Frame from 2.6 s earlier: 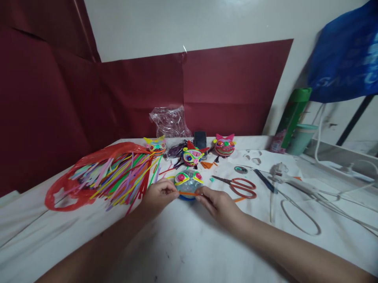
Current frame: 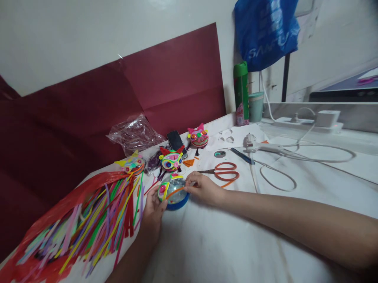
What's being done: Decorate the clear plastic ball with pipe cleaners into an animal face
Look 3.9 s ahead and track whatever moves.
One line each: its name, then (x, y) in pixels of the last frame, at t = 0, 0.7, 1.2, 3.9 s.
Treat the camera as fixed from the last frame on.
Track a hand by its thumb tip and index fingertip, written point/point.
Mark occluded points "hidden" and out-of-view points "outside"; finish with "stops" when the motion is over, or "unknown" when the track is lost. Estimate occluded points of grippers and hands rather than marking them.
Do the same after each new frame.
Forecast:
orange pipe cleaner: (184, 189) (183, 190) (183, 190) (181, 196)
left hand: (167, 198)/(160, 187) (160, 205)/(157, 184) (155, 206)/(161, 187) unknown

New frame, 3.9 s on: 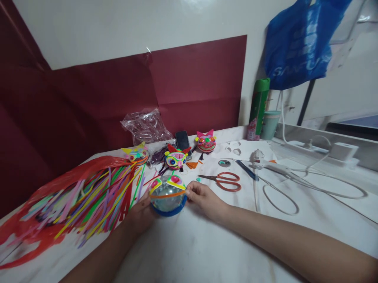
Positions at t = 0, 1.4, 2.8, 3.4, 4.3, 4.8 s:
orange pipe cleaner: (183, 193) (182, 187) (182, 189) (186, 183) (184, 200) (183, 229)
right hand: (185, 191)/(189, 196) (185, 190)/(187, 195) (184, 190)/(186, 200) (187, 186)/(188, 193) (187, 194)/(184, 192) (183, 223)/(187, 231)

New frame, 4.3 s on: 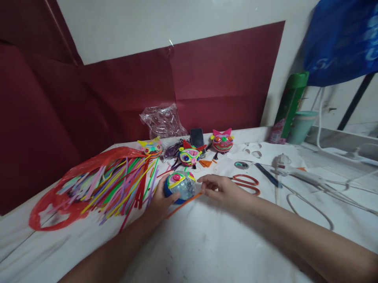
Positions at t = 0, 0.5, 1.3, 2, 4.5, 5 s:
orange pipe cleaner: (197, 196) (194, 224) (192, 181) (128, 176) hidden hidden
red pipe cleaner: hidden hidden hidden hidden (76, 166) outside
left hand: (179, 192)/(172, 175) (180, 196)/(170, 176) (158, 185)/(159, 190) (117, 181)/(119, 182) (80, 167)/(78, 165) outside
right hand: (201, 190)/(197, 188) (195, 218)/(198, 227) (212, 182)/(211, 184) (213, 177)/(212, 176) (201, 206)/(199, 213) outside/(167, 268)

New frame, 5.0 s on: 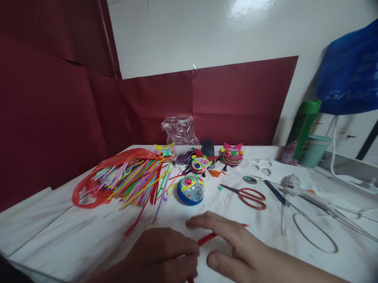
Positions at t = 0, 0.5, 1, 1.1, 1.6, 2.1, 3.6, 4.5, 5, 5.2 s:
clear and blue plastic ball with decorated eyes: (191, 190) (191, 190) (191, 190) (191, 190) (191, 190) (191, 190) (158, 193) (193, 188) (191, 192) (192, 193)
red pipe cleaner: (207, 238) (229, 226) (242, 220) (237, 225) (230, 218) (216, 202) (241, 227) (225, 198) (243, 204) (241, 206)
left hand: (178, 265)/(191, 259) (183, 231)/(184, 237) (184, 215)/(180, 219) (191, 223)/(191, 220) (194, 227)/(190, 236) (180, 209)/(175, 219) (204, 228)/(201, 232) (193, 199)/(183, 176) (195, 203)/(187, 179) (196, 204)/(186, 180)
right hand: (204, 253)/(192, 231) (204, 236)/(204, 242) (223, 227)/(220, 234) (222, 230)/(218, 236) (215, 223)/(215, 231) (228, 202)/(227, 209) (218, 228)/(211, 231) (210, 196)/(207, 200) (204, 198)/(201, 197) (203, 199)/(201, 198)

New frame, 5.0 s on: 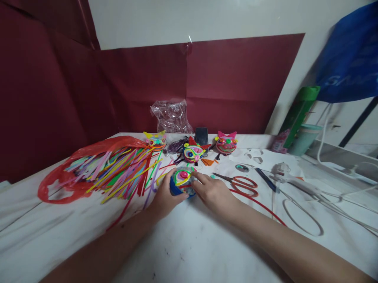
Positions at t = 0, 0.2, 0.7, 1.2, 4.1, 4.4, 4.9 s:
red pipe cleaner: (237, 193) (235, 196) (245, 197) (242, 197) (184, 190) (180, 192) (180, 193)
right hand: (195, 188)/(193, 188) (195, 189)/(192, 188) (196, 190)/(193, 189) (196, 191)/(193, 191) (199, 185)/(200, 185) (195, 190)/(198, 193) (194, 188)/(198, 195)

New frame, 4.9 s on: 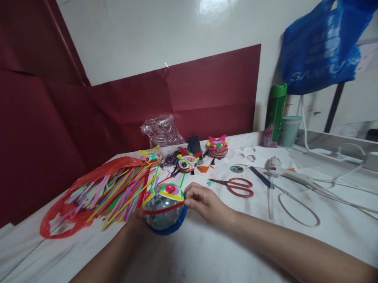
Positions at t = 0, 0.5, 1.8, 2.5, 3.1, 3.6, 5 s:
clear and blue plastic ball with decorated eyes: hidden (172, 204) (175, 200) (173, 197) (171, 194) hidden (172, 194)
red pipe cleaner: (175, 207) (181, 199) (194, 190) (216, 198) (219, 182) (220, 212) (220, 212)
right hand: (183, 201)/(188, 207) (187, 196)/(192, 199) (193, 190)/(193, 187) (187, 206)/(185, 211) (193, 188)/(193, 192) (229, 157)/(228, 158) unknown

